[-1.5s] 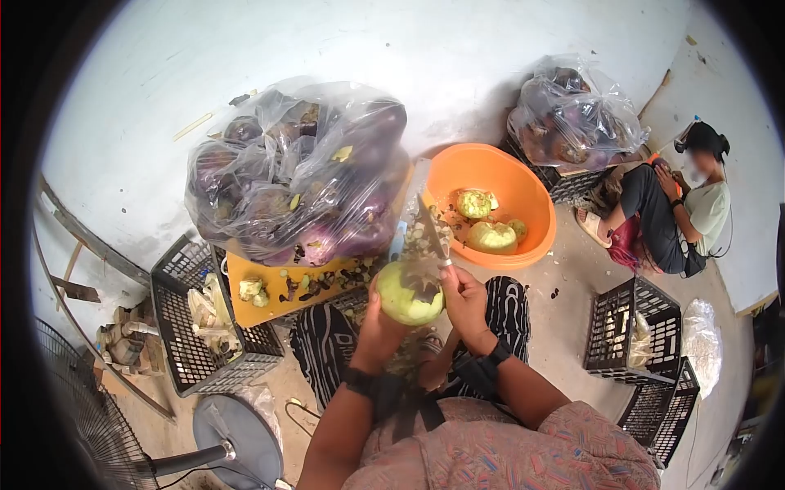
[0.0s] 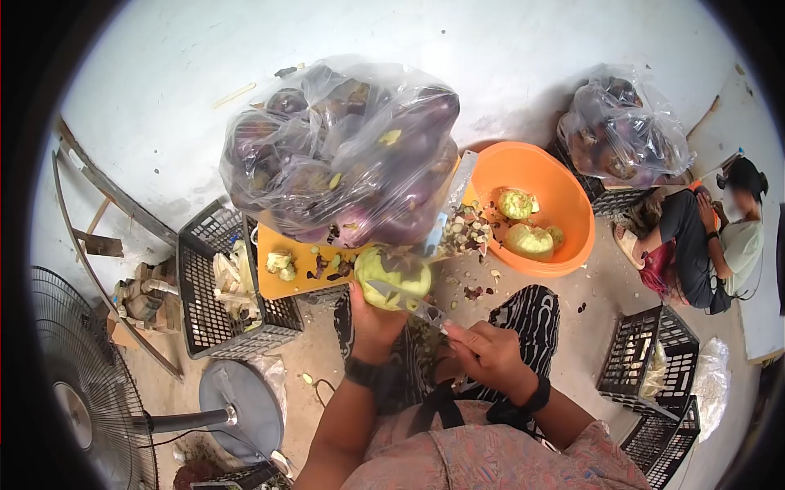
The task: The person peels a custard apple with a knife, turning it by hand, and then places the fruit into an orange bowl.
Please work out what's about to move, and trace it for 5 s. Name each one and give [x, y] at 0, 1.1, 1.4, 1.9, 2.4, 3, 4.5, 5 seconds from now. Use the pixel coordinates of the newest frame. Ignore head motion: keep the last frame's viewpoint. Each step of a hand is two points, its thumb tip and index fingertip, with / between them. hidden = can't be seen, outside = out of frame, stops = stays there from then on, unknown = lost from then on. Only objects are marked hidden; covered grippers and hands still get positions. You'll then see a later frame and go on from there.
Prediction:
round green partly peeled fruit: [392, 276] [389, 277] [373, 268] [346, 252] [353, 253] stops
small pointed knife: [417, 306] [402, 290] [385, 280] [362, 266] [370, 267] [389, 269] [383, 255] [387, 242]
left hand: [341, 280]/[384, 255] [345, 277]/[381, 253] [325, 271]/[361, 243] [299, 260]/[335, 229] [305, 262]/[340, 234] stops
right hand: [452, 346]/[445, 325] [434, 330]/[425, 309] [419, 319]/[412, 297] [398, 298]/[388, 271] [407, 303]/[394, 282] [422, 303]/[412, 283] [417, 283]/[408, 262] [415, 278]/[412, 254]

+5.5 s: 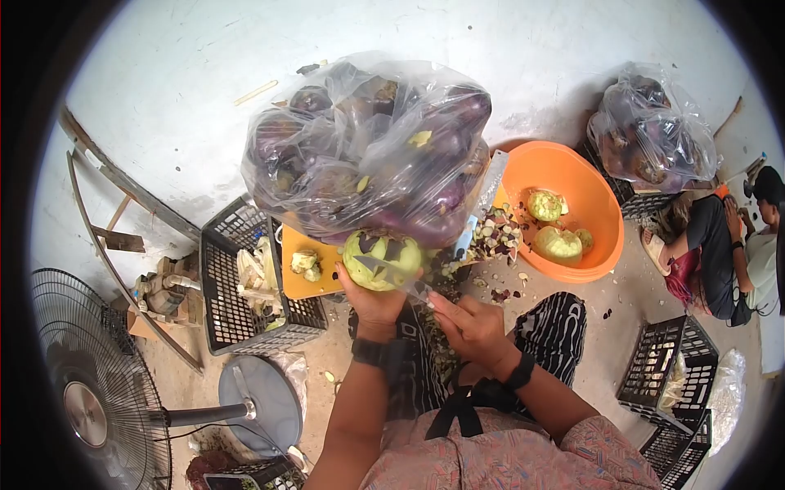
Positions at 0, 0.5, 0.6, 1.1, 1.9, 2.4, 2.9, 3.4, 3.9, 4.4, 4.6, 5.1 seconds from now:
round green partly peeled fruit: [383, 260] [380, 260] [381, 260] [378, 260] [377, 260] [377, 264] [376, 260] [376, 262] [379, 261] [367, 259] stops
small pointed knife: [405, 282] [389, 268] [393, 269] [394, 267] [399, 267] [397, 247] [400, 271] [389, 262] [400, 244] [391, 285] [389, 290] [374, 275]
left hand: [333, 264]/[370, 234] [335, 265]/[372, 236] [336, 263]/[373, 236] [336, 263]/[371, 236] [331, 265]/[367, 234] [328, 270]/[368, 239] [329, 264]/[368, 233] [328, 264]/[369, 236] [327, 265]/[368, 235] [318, 268]/[361, 234] [317, 274]/[358, 240] [318, 267]/[363, 235]
right hand: [438, 317]/[431, 296] [420, 303]/[413, 281] [424, 305]/[417, 284] [426, 299]/[419, 277] [428, 299]/[422, 277] [418, 271]/[414, 249] [434, 304]/[427, 281] [420, 291]/[413, 268] [429, 271]/[424, 251] [427, 317]/[417, 298] [423, 321]/[413, 303] [411, 305]/[400, 287]

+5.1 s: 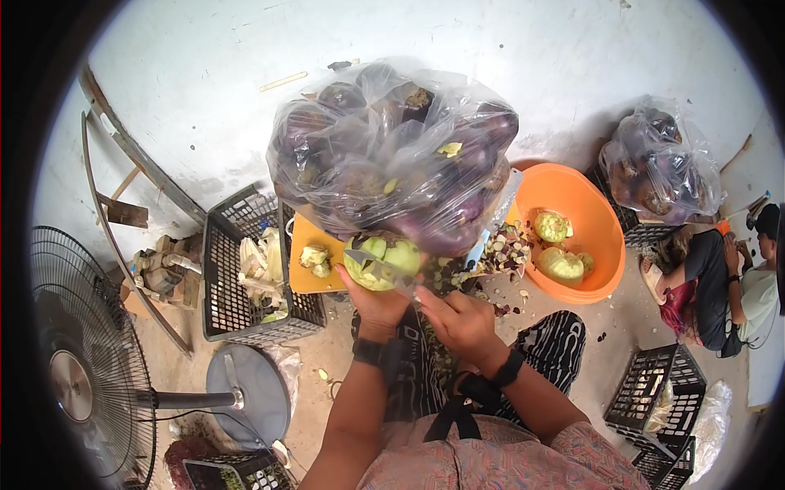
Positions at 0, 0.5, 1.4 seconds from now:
small pointed knife: [395, 276] [406, 271] [412, 276]
right hand: [427, 309]/[420, 289] [436, 309]/[430, 286] [443, 310]/[438, 287]

